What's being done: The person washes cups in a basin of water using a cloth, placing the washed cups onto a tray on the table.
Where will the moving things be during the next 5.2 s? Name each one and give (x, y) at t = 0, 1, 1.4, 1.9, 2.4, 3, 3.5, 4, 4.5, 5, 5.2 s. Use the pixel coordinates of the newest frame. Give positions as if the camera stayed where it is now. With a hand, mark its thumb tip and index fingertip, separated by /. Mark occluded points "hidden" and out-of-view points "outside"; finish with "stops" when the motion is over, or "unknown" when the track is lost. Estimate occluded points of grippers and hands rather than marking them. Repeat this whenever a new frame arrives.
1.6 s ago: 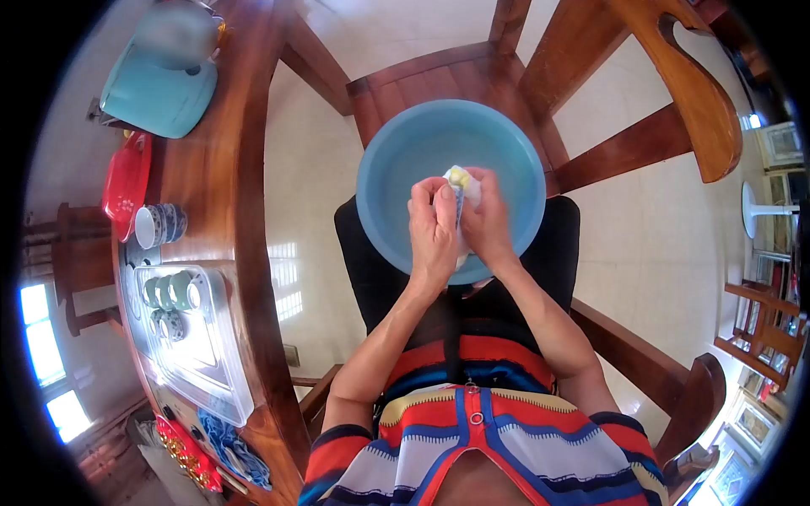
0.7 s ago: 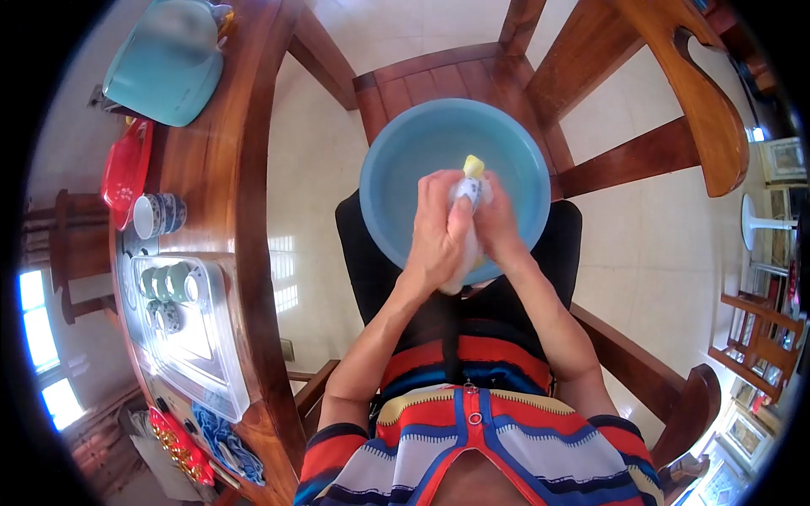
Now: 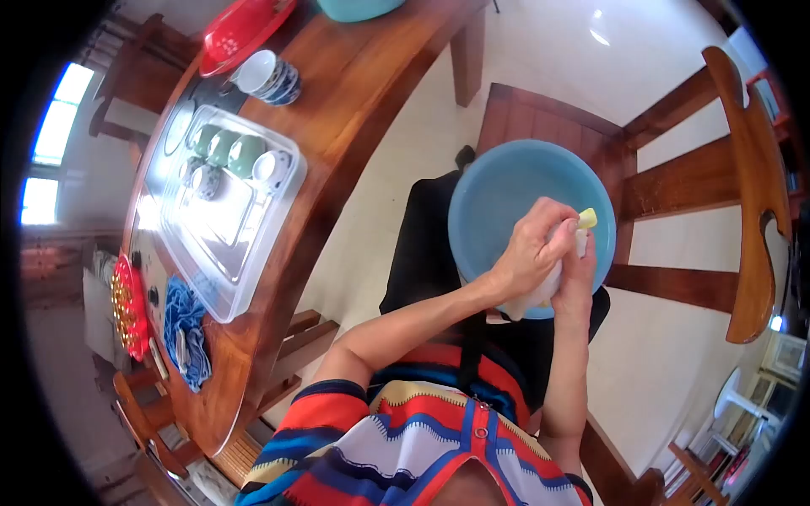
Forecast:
small blue-patterned white teacup: (561, 233) (211, 193) (222, 188) (224, 193) stops
small blue-patterned white teacup: (259, 73) (259, 73) (259, 73) (259, 73) (260, 72) (480, 58) (533, 238) (502, 227) (500, 218) (505, 221) (504, 230)
white towel with yellow trim: (547, 276) (534, 257) (535, 257) (536, 263) (537, 263) (538, 263) (751, 241) (755, 238) (757, 253) stops
left hand: (570, 224)/(573, 218) (184, 172)/(208, 161) (237, 180)/(226, 167) (230, 163)/(214, 134) (276, 78)/(254, 53) (506, 95)/(491, 34) (543, 253)/(535, 213) (514, 241)/(502, 211) (520, 228)/(497, 208) (519, 224)/(503, 211) (512, 202)/(510, 210)
right hand: (566, 228)/(571, 222) (549, 225)/(553, 208) (548, 226)/(554, 211) (551, 233)/(558, 218) unknown

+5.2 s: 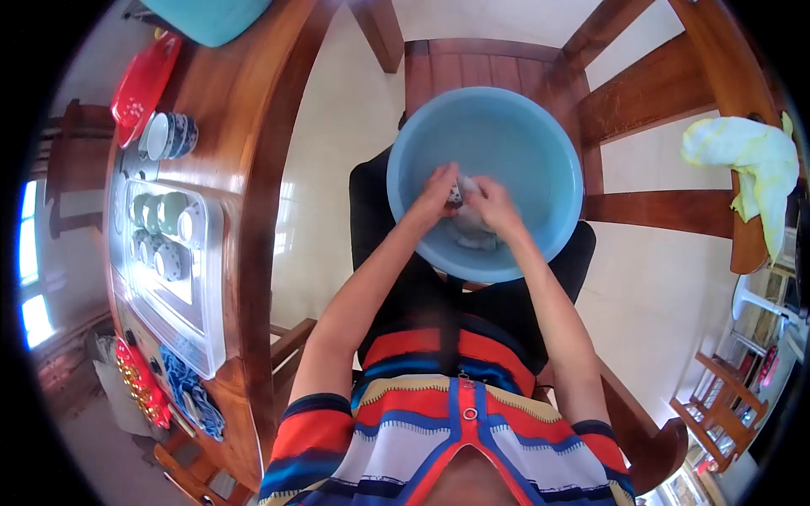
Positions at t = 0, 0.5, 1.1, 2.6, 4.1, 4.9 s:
left hand: (453, 162)/(457, 170) (448, 163)/(460, 164) (461, 169)/(459, 177) (457, 174)/(466, 191) (462, 174)/(463, 180) (472, 191)/(459, 181)
right hand: (471, 197)/(467, 184) (467, 208)/(460, 189) (473, 217)/(469, 208) (476, 197)/(470, 177) (472, 198)/(467, 189) (484, 197)/(482, 184)

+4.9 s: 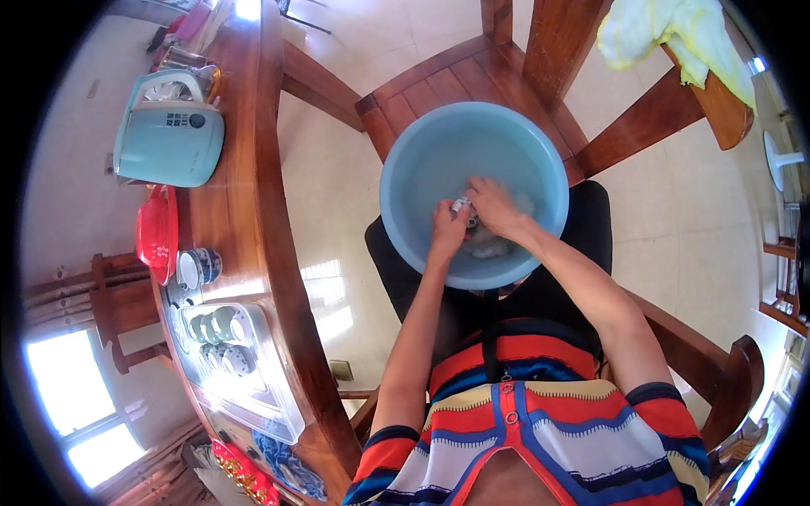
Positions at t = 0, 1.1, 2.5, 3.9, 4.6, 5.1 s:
grey washcloth: (489, 233) (499, 224) (495, 226) (498, 221) (488, 226) (501, 220)
left hand: (467, 206)/(454, 203) (475, 219)/(465, 217) (443, 202)/(452, 203) (449, 203)/(460, 205) (446, 201)/(458, 201) (438, 199)/(448, 202)
right hand: (479, 207)/(472, 196) (460, 200)/(455, 196) (467, 190)/(462, 191) (461, 194)/(458, 191) (473, 187)/(466, 192) (457, 210)/(450, 198)

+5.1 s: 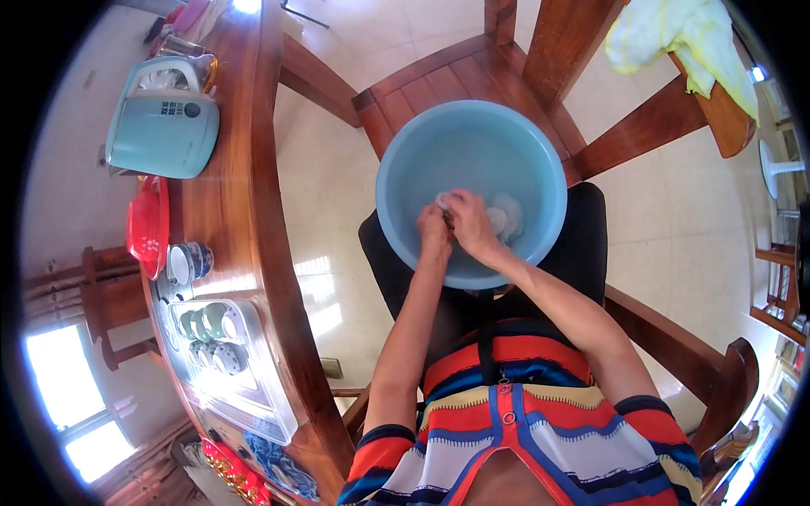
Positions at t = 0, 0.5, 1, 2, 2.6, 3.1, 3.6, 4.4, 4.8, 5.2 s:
small blue-patterned white teacup: (447, 213) (451, 203) (457, 209) (450, 199) (457, 200) (451, 200) (455, 205) (449, 204) (461, 199) (458, 199)
left hand: (434, 197)/(444, 200) (442, 199)/(450, 199) (456, 203)/(465, 206) (449, 198)/(455, 203) (440, 200)/(450, 199) (442, 197)/(451, 199) (447, 200)/(455, 202) (447, 197)/(459, 200) (448, 198)/(457, 200) (457, 197)/(465, 199)
right hand: (454, 208)/(447, 196) (466, 194)/(463, 188) (455, 187)/(453, 187) (470, 190)/(469, 191) (474, 189)/(473, 187) (466, 192)/(461, 186) (466, 190)/(462, 182) (449, 194)/(446, 192) (485, 188)/(485, 183) (451, 191)/(450, 188)

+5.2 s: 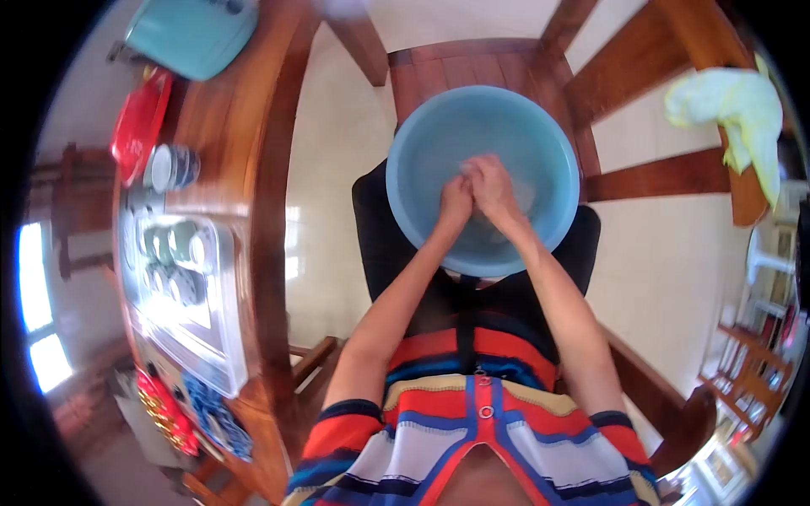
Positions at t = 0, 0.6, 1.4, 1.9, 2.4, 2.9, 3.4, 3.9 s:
white towel with yellow trim: (737, 114) (737, 114) (737, 114) (737, 114) (737, 114) (737, 114) (718, 98) (541, 143)
grey washcloth: (506, 209) (480, 224) (489, 220) (485, 217) (480, 221) (490, 225) (498, 219) (498, 219)
right hand: (469, 171)/(467, 168) (464, 180)/(463, 173) (479, 180)/(477, 175) (472, 163)/(472, 163) (468, 170)/(468, 167) (492, 200)/(490, 188) unknown

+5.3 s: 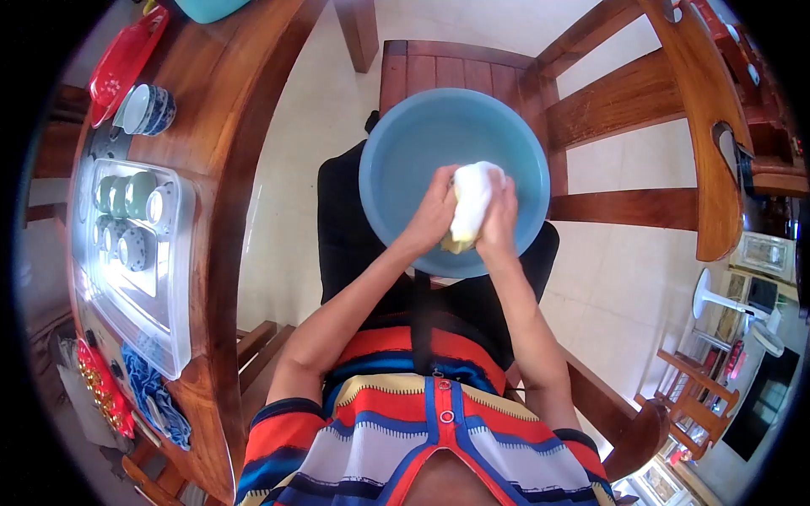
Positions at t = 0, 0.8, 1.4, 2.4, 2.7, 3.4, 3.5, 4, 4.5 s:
small blue-patterned white teacup: hidden hidden (477, 203) (461, 206) (485, 205) (490, 198) (489, 199) (478, 194) (183, 237)
white towel with yellow trim: (472, 202) (465, 212) (463, 232) (491, 204) (666, 162) (709, 163) (712, 165) (714, 180) (741, 228)
left hand: (461, 184)/(465, 173) (456, 176)/(468, 178) (481, 211)/(481, 189) (464, 176)/(479, 178) (474, 180)/(492, 186) (468, 168)/(499, 175) (463, 165)/(495, 172) (452, 159)/(488, 166) (192, 252)/(181, 191)
right hand: (493, 173)/(484, 174) (467, 195)/(484, 179) (474, 199)/(468, 193) (495, 187)/(511, 176) (648, 162)/(681, 160) (731, 134)/(752, 153) (731, 137)/(773, 160) (719, 138)/(740, 128) (488, 203)/(486, 196)

